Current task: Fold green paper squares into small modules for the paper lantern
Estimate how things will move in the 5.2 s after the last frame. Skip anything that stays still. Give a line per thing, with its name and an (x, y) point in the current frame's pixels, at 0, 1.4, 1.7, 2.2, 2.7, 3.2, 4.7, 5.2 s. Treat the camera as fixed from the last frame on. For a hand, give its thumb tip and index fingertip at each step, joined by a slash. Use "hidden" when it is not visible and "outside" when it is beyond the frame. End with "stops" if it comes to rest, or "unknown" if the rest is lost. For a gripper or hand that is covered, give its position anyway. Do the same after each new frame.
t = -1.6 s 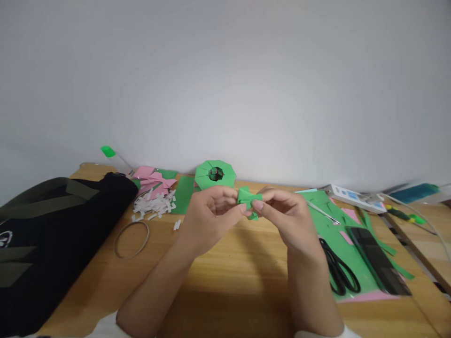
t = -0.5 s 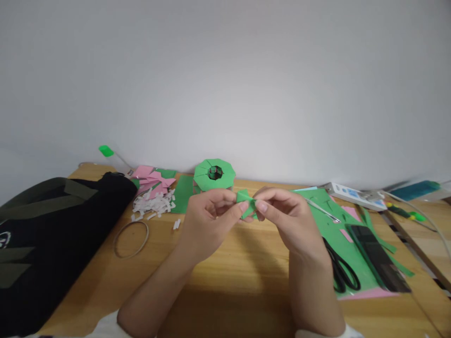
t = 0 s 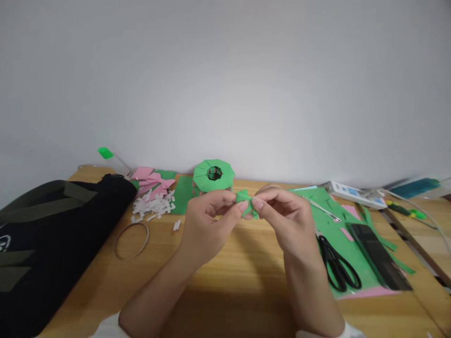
folded green paper module: (247, 203) (250, 214) (253, 210) (251, 212) (254, 212) (250, 209) (255, 200) (268, 210)
left hand: (247, 203)/(245, 212) (249, 215)/(250, 209) (252, 212)/(256, 207) (246, 205)/(250, 210) (249, 206)/(254, 210) (248, 202)/(247, 204) (245, 200)/(252, 198) unknown
right hand: (253, 200)/(253, 207) (260, 213)/(262, 221) (262, 214)/(263, 217) (258, 213)/(258, 216) (258, 213)/(258, 214) (254, 206)/(256, 212) (257, 203)/(254, 184) (270, 212)/(267, 207)

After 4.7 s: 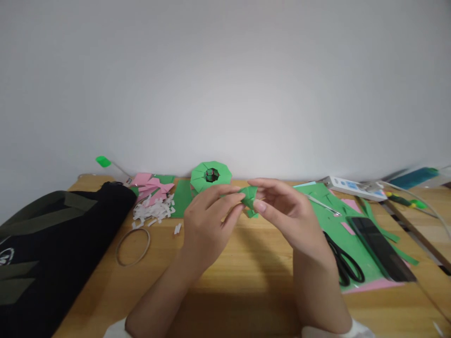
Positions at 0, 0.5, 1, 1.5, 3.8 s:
folded green paper module: (250, 199) (267, 207) stops
thin tape roll: (133, 247) (133, 247) (165, 246) (190, 245) (146, 253)
right hand: (252, 202)/(248, 183) (270, 210)/(266, 205) (275, 205)/(277, 207) (252, 228)/(249, 219) (246, 235)/(246, 228)

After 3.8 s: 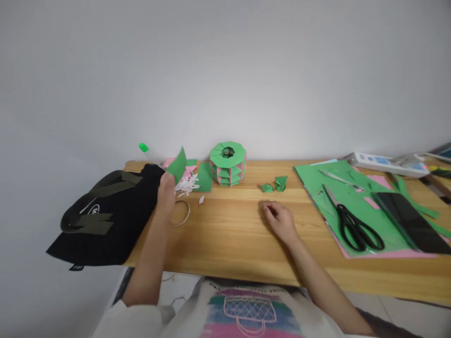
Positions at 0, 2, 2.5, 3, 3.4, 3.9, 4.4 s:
folded green paper module: (280, 187) (280, 187) (280, 187) (280, 187) (280, 187) (280, 187) (280, 175)

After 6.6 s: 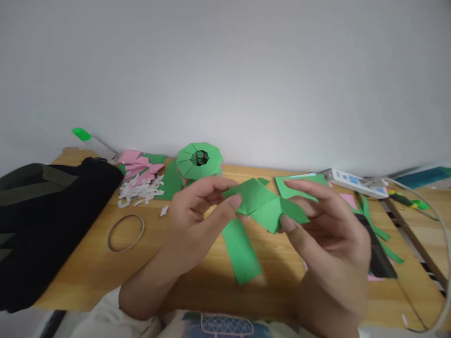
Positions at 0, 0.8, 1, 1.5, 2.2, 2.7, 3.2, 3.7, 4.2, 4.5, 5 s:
folded green paper module: (264, 204) (279, 214) (272, 215) (260, 207) (273, 188) (269, 187) (271, 188) (259, 194) (268, 203) (270, 204) (262, 207)
left hand: (240, 197)/(244, 191) (276, 231)/(277, 210) (259, 214)/(268, 197) (254, 207)/(264, 192) (242, 194)/(244, 180) (241, 195)/(246, 188) (237, 193)/(240, 187) (250, 195)/(250, 185) (267, 221)/(268, 198) (258, 215)/(269, 207) (256, 207)/(260, 199)
right hand: (280, 216)/(288, 184) (278, 198)/(276, 182) (275, 204)/(268, 191) (268, 215)/(263, 200) (275, 182)/(277, 178) (259, 181)/(260, 174) (268, 187)/(271, 182) (263, 186)/(263, 188) (274, 194)/(276, 184) (276, 199)/(276, 189) (269, 216)/(260, 201)

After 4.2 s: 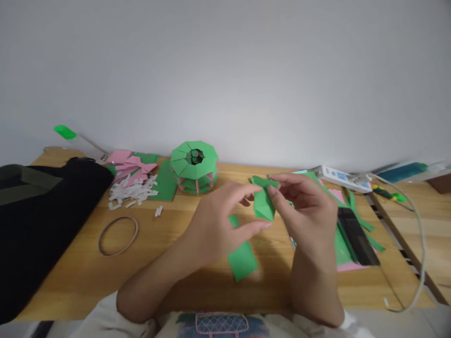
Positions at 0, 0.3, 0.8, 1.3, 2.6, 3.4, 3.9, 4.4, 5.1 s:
folded green paper module: (264, 199) (265, 200) (258, 203) (260, 215) hidden (255, 192) stops
folded green paper module: (257, 179) (257, 179) (257, 179) (257, 179) (240, 186) (250, 201) (249, 213) (259, 211) (248, 205)
left hand: (263, 217)/(264, 194) (254, 211)/(265, 203) (252, 204)/(256, 196) (254, 211)/(260, 212) (240, 185)/(239, 175) (235, 201)/(242, 194) (234, 197)/(232, 187) (244, 213)/(258, 203) (246, 206)/(261, 208)
right hand: (269, 190)/(271, 180) (271, 195)/(272, 185) (265, 212)/(256, 197) (265, 212)/(259, 198) (247, 192)/(236, 184) (261, 215)/(268, 196) (274, 229)/(263, 245) unknown

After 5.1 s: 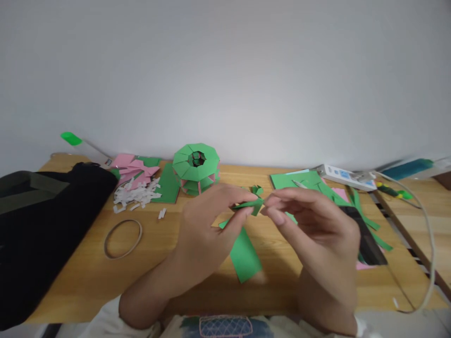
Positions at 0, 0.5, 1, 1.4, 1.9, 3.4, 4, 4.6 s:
folded green paper module: (244, 191) (244, 191) (244, 193) (254, 187) (268, 201) (269, 220) (261, 206) (256, 204)
folded green paper module: (250, 206) (270, 178) (260, 187) hidden hidden (268, 188) stops
left hand: (248, 206)/(263, 208) (250, 191)/(247, 179) (246, 191)/(243, 184) (254, 181)/(252, 178) (260, 187)/(266, 191) (283, 236)/(275, 244) (272, 211)/(254, 234) (266, 208)/(244, 228)
right hand: (268, 213)/(273, 196) (275, 181)/(273, 173) (261, 181)/(263, 177) (260, 185)/(255, 188) (281, 198)/(281, 180) (270, 210)/(285, 210) (273, 216)/(263, 202) (265, 214)/(258, 206)

